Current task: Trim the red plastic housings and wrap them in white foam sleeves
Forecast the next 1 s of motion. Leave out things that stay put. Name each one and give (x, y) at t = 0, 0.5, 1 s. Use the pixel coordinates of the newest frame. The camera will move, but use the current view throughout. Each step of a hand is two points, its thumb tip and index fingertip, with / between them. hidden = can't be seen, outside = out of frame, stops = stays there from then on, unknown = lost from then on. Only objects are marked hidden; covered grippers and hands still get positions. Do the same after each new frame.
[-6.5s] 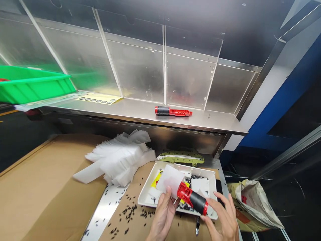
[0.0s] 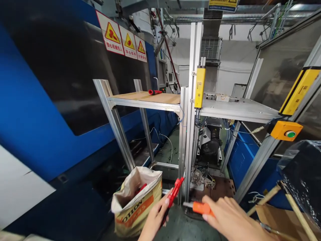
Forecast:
red plastic housing: (174, 193) (168, 199) (163, 205)
orange-handled trimming knife: (201, 208) (204, 195) (191, 206)
right hand: (210, 210)/(206, 201) (207, 208)/(205, 202) (196, 223)/(193, 214)

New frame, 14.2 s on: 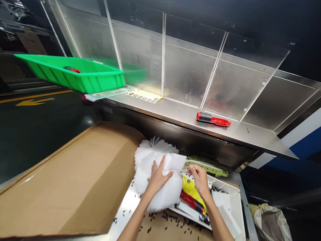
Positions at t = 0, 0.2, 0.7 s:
right hand: (189, 166)/(187, 170) (184, 181)/(187, 179) (200, 160)/(199, 169)

